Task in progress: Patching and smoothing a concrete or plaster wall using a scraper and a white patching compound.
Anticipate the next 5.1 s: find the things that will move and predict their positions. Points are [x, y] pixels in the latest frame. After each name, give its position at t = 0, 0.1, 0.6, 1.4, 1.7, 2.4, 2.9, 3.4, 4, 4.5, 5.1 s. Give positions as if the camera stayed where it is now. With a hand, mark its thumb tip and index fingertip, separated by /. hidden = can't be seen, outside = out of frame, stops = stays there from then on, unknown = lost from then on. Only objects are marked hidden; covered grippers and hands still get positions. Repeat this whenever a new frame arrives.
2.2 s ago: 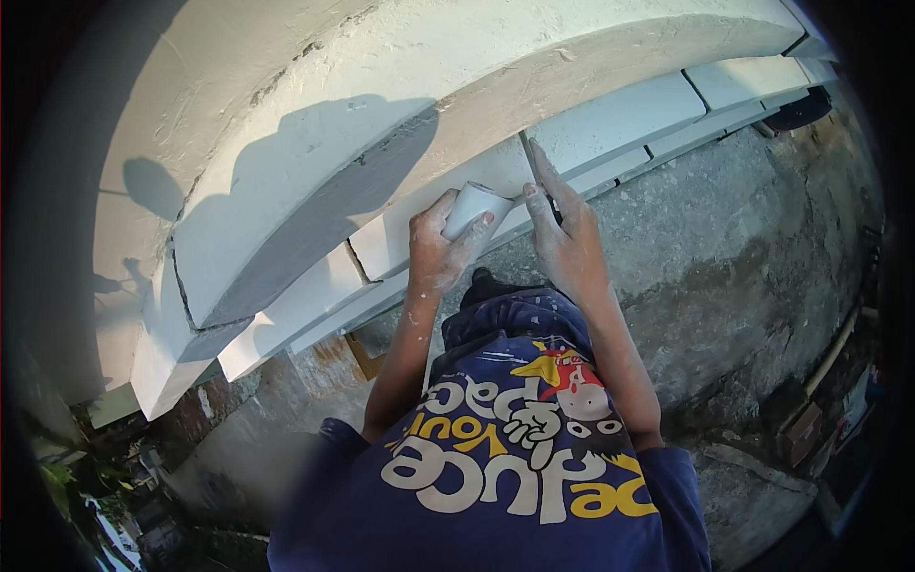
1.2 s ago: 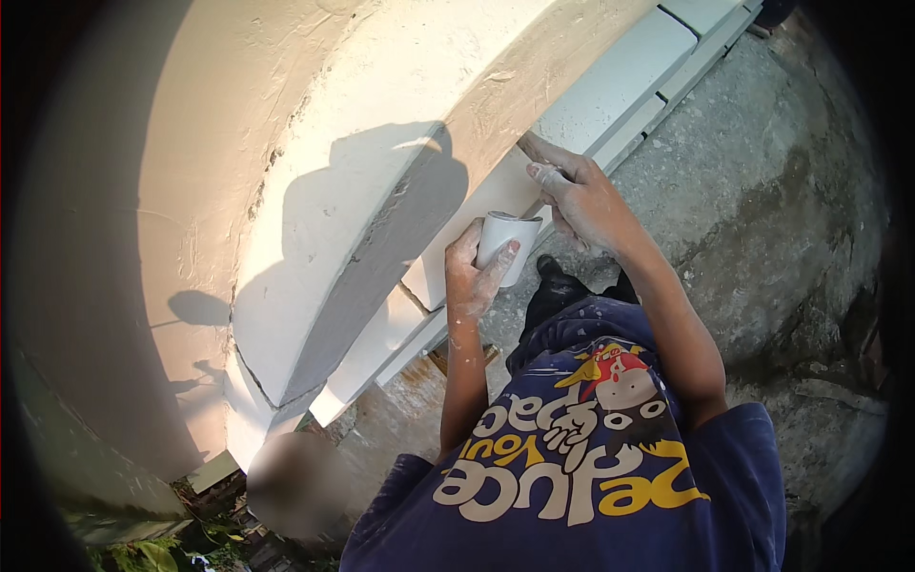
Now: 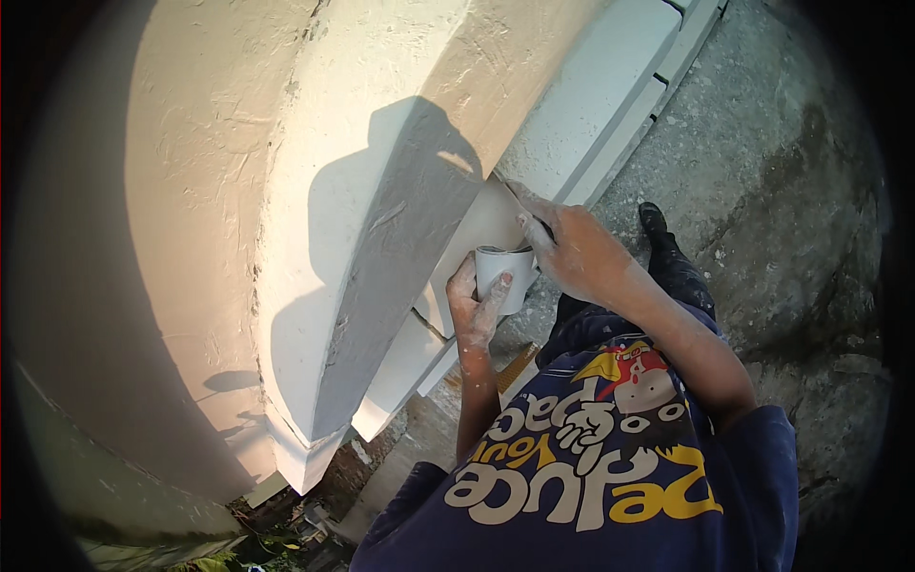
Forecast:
folded white sandpaper: [503, 276] [502, 276] [502, 282] [494, 277] [516, 272] [564, 266] [558, 261] [575, 268] [562, 227] [583, 224] [572, 213]
metal putty scraper: [529, 213] [530, 201] [528, 201] [530, 205] [535, 193] hidden hidden hidden hidden hidden [535, 180]
left hand: [509, 272]/[494, 245] [508, 272]/[492, 245] [505, 273]/[489, 253] [496, 268]/[487, 243] [526, 275]/[508, 243] [554, 301]/[559, 235] [561, 254]/[571, 196] [580, 294]/[593, 207] [581, 244]/[574, 186] [601, 228]/[584, 170] [597, 204]/[576, 171]
right hand: [527, 225]/[519, 189] [532, 212]/[524, 183] [523, 215]/[513, 184] [524, 213]/[510, 178] [550, 214]/[534, 183] [545, 233]/[550, 209] [545, 255]/[539, 228] [548, 252]/[540, 231] [541, 241]/[529, 217] [565, 234]/[546, 219] [600, 207]/[603, 211]

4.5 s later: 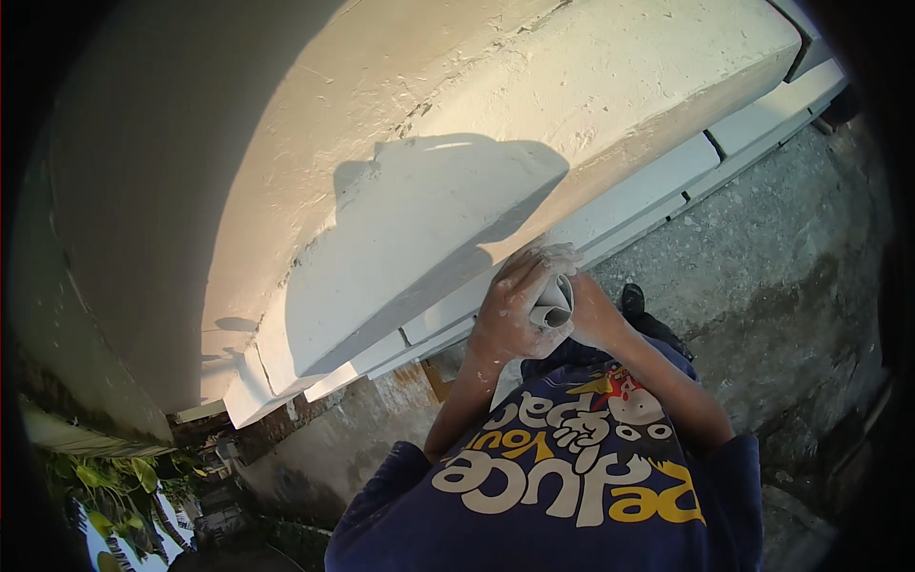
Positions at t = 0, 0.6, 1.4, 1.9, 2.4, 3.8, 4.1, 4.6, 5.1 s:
folded white sandpaper: [552, 303] [549, 288] [741, 155] [585, 251] [550, 293] [740, 205] [718, 227] [646, 289] [588, 333]
metal putty scraper: hidden [533, 247] [710, 129] [735, 156] [737, 153] [734, 128] [698, 167] [628, 231] [563, 289]
left hand: [566, 311]/[571, 262] [571, 290]/[566, 258] [748, 173]/[709, 138] [609, 233]/[536, 225] [576, 252]/[513, 260] [757, 202]/[742, 156] [712, 222]/[725, 191] [630, 308]/[650, 275] [569, 349]/[587, 317]
right hand: [538, 301]/[528, 282] [575, 290]/[579, 292] [739, 146]/[720, 136] [748, 166]/[732, 155] [762, 162]/[745, 158] [772, 142]/[748, 122] [789, 114]/[771, 77] [723, 256]/[689, 230] [715, 143]/[708, 102]

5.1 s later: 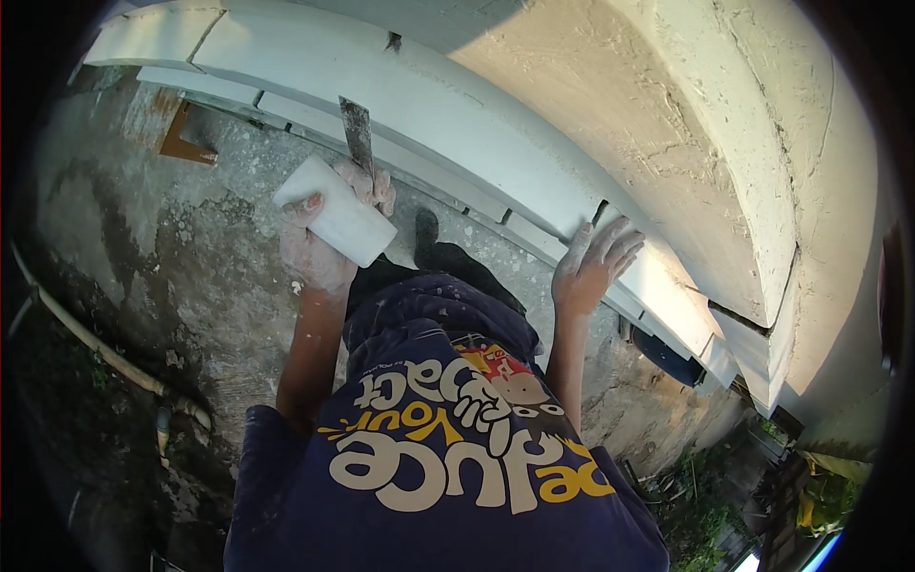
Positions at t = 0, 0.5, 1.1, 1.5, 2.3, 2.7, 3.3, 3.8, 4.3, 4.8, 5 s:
folded white sandpaper: [335, 212] [356, 205] [399, 216] [381, 221] [364, 273] [368, 269] [363, 251] [388, 228] [493, 187] [499, 174] [523, 160]
metal putty scraper: [362, 150] [403, 140] [446, 161] [420, 160] [367, 210] [356, 216] [339, 198] [371, 186] [461, 140] [473, 129] [462, 134]
left hand: [305, 206]/[348, 197] [329, 196]/[372, 180] [387, 205]/[419, 188] [367, 211]/[394, 196] [348, 273]/[377, 244] [348, 270]/[374, 244] [347, 249]/[362, 223] [377, 211]/[391, 204] [499, 180]/[505, 158] [502, 159]/[504, 160] [498, 147]/[496, 143]
right hand: [584, 235]/[617, 219] [488, 186]/[501, 144] [568, 227]/[611, 216] [593, 250]/[627, 235] [381, 167]/[381, 100] [382, 186]/[365, 130] [348, 167]/[335, 109] [461, 183]/[441, 143] [515, 214]/[516, 171] [528, 197]/[531, 169] [540, 187]/[548, 165]

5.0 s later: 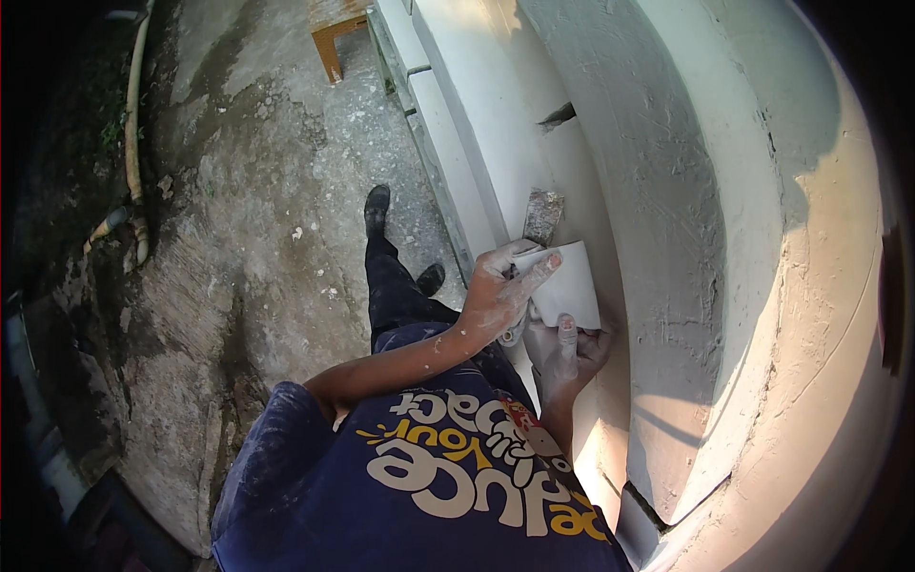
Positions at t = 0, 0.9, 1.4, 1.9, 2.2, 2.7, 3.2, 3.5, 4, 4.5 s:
folded white sandpaper: [560, 286] [530, 256] [511, 190] [489, 154] [503, 258] [482, 169] [502, 216] [512, 248] [541, 270] [520, 246]
metal putty scraper: [536, 232] [468, 160] [421, 118] [424, 18] [426, 18] [428, 20] [478, 122] [474, 108] [461, 32] [452, 19]
left hand: [553, 261]/[553, 258] [487, 180]/[498, 178] [436, 129]/[452, 126] [430, 25]/[445, 30] [427, 8]/[439, 15] [440, 25]/[442, 24] [471, 133]/[485, 139] [474, 119]/[476, 128] [434, 33]/[442, 44] [426, 25]/[442, 37]
right hand: [556, 316]/[573, 306] [516, 290]/[525, 244] [504, 224]/[504, 165] [487, 208]/[487, 148] [497, 283]/[507, 237] [458, 189]/[492, 160] [480, 225]/[520, 214] [486, 232]/[528, 241] [535, 238]/[563, 267] [500, 181]/[535, 205]

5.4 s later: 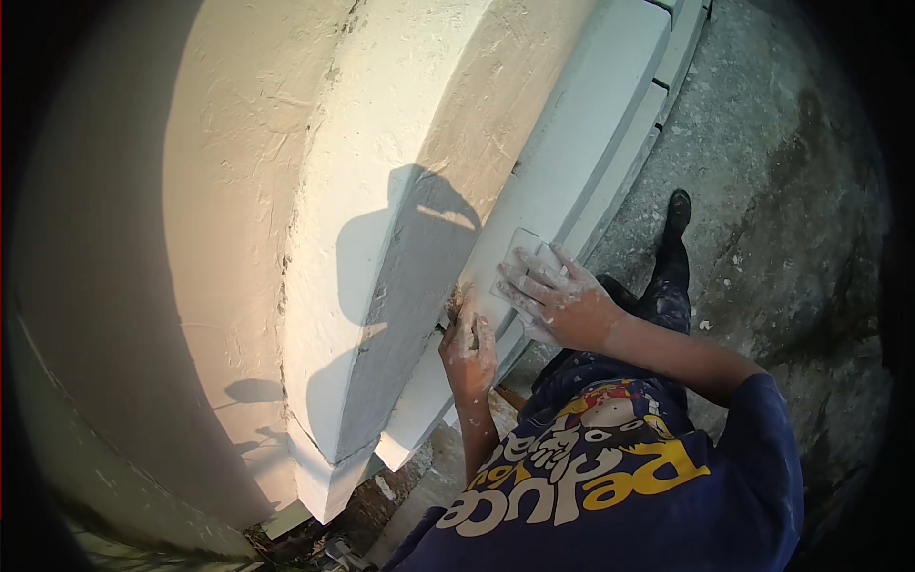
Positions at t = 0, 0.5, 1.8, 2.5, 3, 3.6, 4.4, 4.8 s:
folded white sandpaper: [526, 269] [578, 145] [547, 75] hidden hidden hidden [729, 163] [729, 163]
metal putty scraper: [462, 309] [457, 302] [470, 287] [516, 267] [508, 246] [506, 234] [503, 218] [494, 108]
left hand: [478, 318]/[470, 288] [482, 317]/[477, 314] [491, 308]/[486, 307] [533, 276]/[526, 276] [525, 277]/[520, 277] [519, 276]/[518, 283] [526, 246]/[525, 246] [529, 137]/[516, 149]
right hand: [539, 299]/[513, 259] [572, 193]/[561, 145] [525, 82]/[561, 54] [482, 90]/[525, 15] [494, 41]/outside outside [711, 154]/[710, 147] [684, 233]/[683, 237]

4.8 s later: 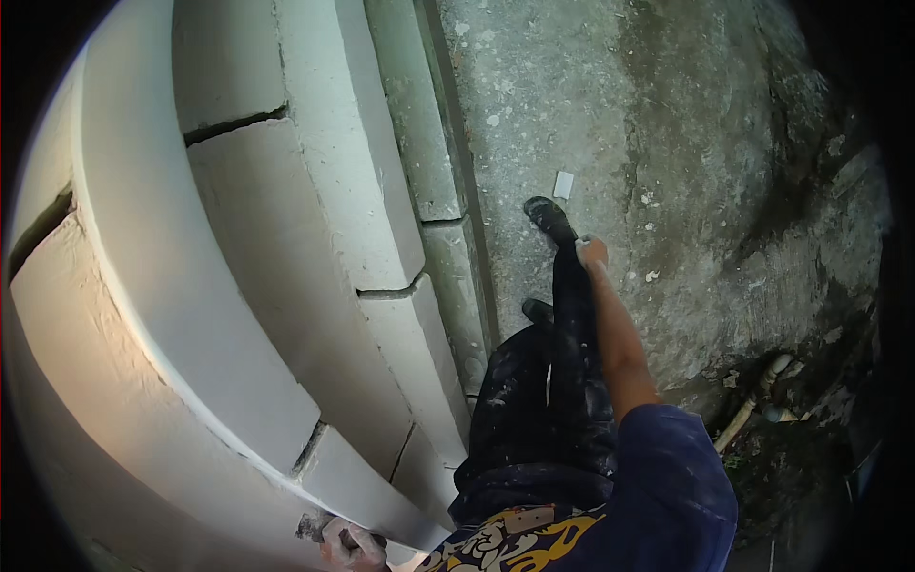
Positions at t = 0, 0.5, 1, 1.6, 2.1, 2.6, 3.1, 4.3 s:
folded white sandpaper: [563, 184] [567, 173] [559, 188] [243, 493] [222, 474] [249, 517] [210, 458] hidden
metal putty scraper: [322, 531] [324, 520] [327, 509] [370, 493] [370, 498] [383, 513] stops
left hand: [350, 526]/[351, 521] [357, 392]/[353, 395] [355, 513]/[348, 510] [387, 488]/[373, 482] [389, 504]/[380, 500] [394, 517]/[388, 508] stops
right hand: [576, 237]/[578, 237] [555, 187]/[567, 188] [562, 187]/[563, 185] [260, 473]/[254, 459] [248, 475]/[197, 470] [251, 502]/[202, 496] [217, 487]/[157, 471] [163, 453]/[130, 387]

